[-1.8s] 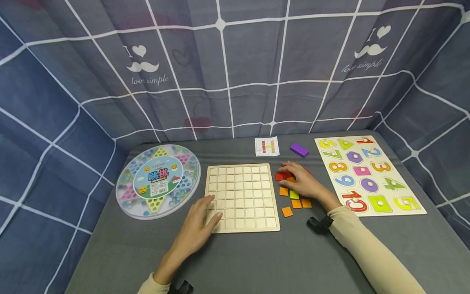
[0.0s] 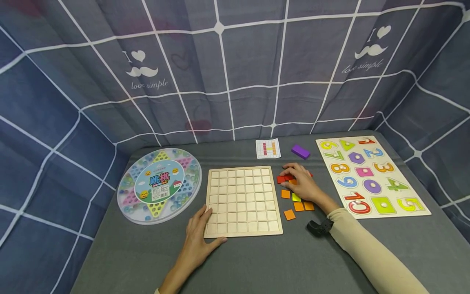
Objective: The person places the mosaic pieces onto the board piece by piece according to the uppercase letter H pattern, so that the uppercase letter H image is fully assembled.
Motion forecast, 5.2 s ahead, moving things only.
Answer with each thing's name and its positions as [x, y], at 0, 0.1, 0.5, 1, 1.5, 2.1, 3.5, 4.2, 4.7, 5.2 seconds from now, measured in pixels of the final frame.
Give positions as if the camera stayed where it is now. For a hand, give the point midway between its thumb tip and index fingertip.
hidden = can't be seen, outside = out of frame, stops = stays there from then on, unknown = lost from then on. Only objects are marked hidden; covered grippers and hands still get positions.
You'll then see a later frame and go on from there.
red square mosaic tile: [281, 179] [281, 179] [281, 179] [280, 178] [271, 174] [232, 176] [230, 180] stops
right hand: [280, 181] [280, 181] [280, 181] [279, 179] [270, 176] [231, 179] [229, 182] [230, 182] [232, 180] [273, 175]

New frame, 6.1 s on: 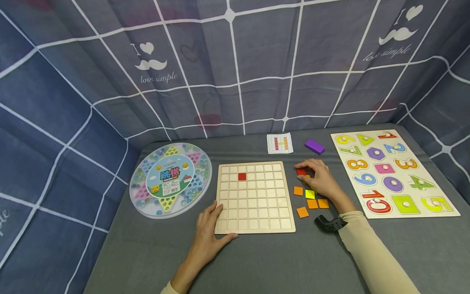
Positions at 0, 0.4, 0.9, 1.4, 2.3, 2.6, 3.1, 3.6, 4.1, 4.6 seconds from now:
red square mosaic tile: [301, 171] [301, 172] [301, 171] [301, 171] [301, 170] [301, 170] [297, 170] [266, 173] [244, 182] [242, 184]
right hand: [297, 172] [297, 172] [297, 170] [297, 170] [297, 171] [298, 170] [294, 170] [263, 173] [239, 184] [237, 187]

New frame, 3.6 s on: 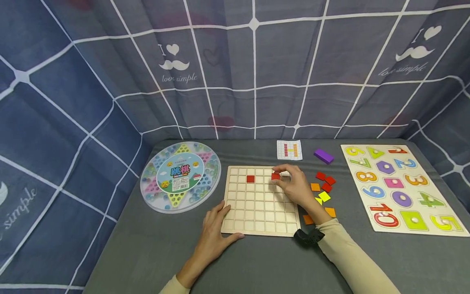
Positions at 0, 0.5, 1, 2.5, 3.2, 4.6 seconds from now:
red square mosaic tile: [275, 176] [253, 183] [250, 186] stops
right hand: [272, 177] [248, 185] [245, 189] [246, 188] [269, 181] [316, 175]

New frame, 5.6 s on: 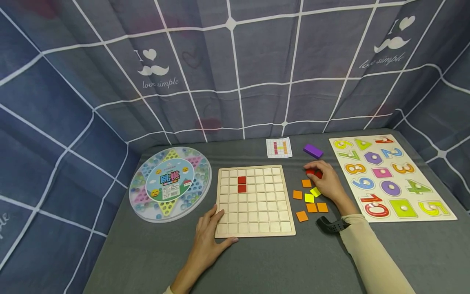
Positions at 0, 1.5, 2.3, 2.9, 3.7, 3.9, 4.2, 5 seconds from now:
red square mosaic tile: [311, 171] [299, 173] [243, 193] stops
right hand: [307, 172] [295, 172] [238, 197] [237, 199] [237, 200] [238, 200] [238, 200] [256, 194]

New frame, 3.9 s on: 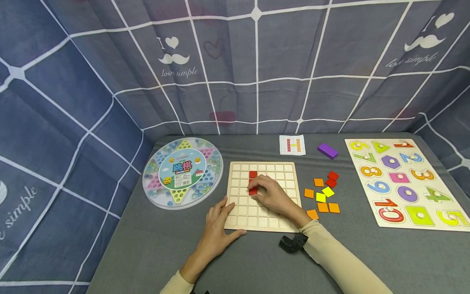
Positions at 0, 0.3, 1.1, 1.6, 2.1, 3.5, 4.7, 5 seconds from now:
red square mosaic tile: [333, 176] [333, 176] [333, 176] [334, 175] [335, 175] [326, 172] [317, 173] [295, 180]
right hand: [248, 194] [248, 195] [267, 190] [314, 176] [325, 175] [322, 172] [314, 174] [289, 180]

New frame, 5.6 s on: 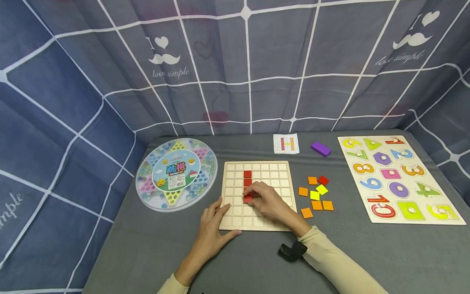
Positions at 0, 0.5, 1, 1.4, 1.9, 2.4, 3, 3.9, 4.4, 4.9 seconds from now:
right hand: [244, 201] [245, 203] [244, 205] [244, 205] [244, 207] [245, 206] [247, 206] [310, 181] [318, 179] [320, 179]

